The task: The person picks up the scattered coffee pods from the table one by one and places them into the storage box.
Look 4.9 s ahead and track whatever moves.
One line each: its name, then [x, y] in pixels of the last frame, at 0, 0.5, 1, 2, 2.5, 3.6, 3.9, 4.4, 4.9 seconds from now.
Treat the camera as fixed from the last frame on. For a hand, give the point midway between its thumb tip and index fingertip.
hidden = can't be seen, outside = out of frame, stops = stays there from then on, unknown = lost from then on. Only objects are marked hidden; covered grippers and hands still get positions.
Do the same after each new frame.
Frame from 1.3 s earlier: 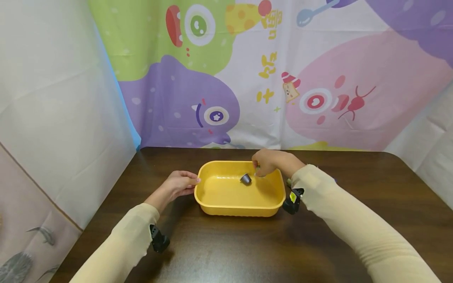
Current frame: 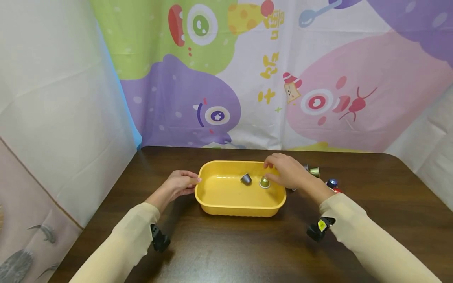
right hand: [261, 171] [273, 167] [279, 169] [283, 177] [284, 180] [285, 184] [285, 184] [285, 181] [284, 178]

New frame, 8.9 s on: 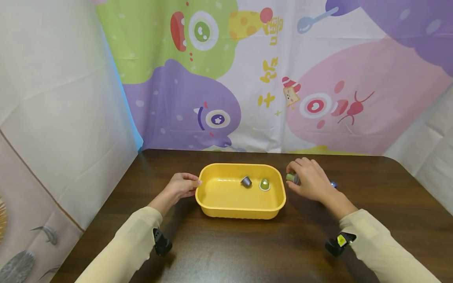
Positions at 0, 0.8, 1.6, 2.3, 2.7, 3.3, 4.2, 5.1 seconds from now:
green metallic coffee pod: [292, 178] [287, 176] [282, 178] [281, 178] [278, 178] [274, 178] [267, 175] [258, 168]
right hand: [283, 176] [279, 175] [273, 177] [273, 177] [271, 177] [267, 177] [261, 175] [252, 172]

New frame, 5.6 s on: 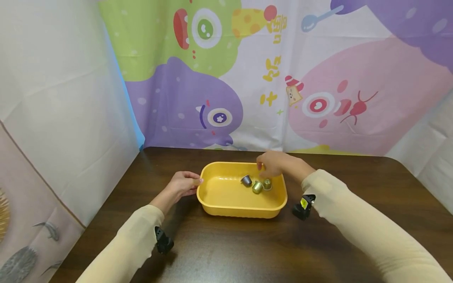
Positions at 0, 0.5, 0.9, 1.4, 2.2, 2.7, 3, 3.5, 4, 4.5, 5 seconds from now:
right hand: [256, 172] [265, 178] [279, 181] [294, 187] [314, 190] [329, 199] [332, 204] [334, 206] [335, 208] [333, 212] [330, 207]

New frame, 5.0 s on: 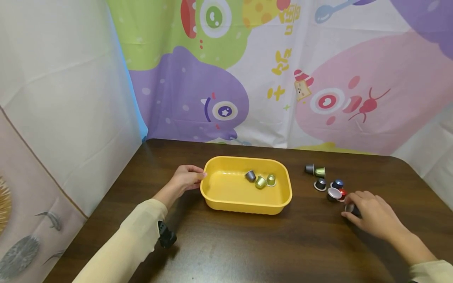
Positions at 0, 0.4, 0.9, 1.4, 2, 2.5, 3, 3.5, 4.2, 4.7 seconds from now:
black coffee pod: [352, 209] [350, 206] [344, 203] [340, 202] [335, 200] [331, 198] [326, 193] [323, 191] [321, 189] [318, 187]
right hand: [335, 206] [333, 204] [329, 203] [325, 202] [319, 199] [315, 197] [311, 193] [308, 191] [306, 190] [304, 188]

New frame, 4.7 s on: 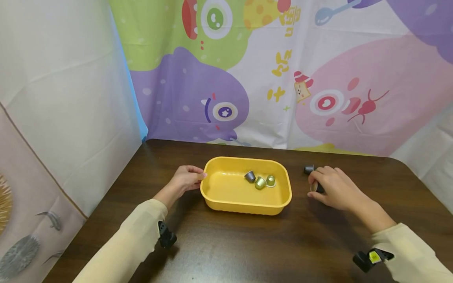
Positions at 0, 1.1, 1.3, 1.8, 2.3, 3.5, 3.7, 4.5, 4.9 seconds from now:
black coffee pod: [318, 187] [316, 183] [316, 183] [313, 181] [311, 180] [292, 174] [289, 172] [281, 164] [276, 161]
right hand: [303, 188] [301, 185] [301, 184] [299, 183] [296, 183] [280, 176] [278, 175] [271, 169] [266, 167]

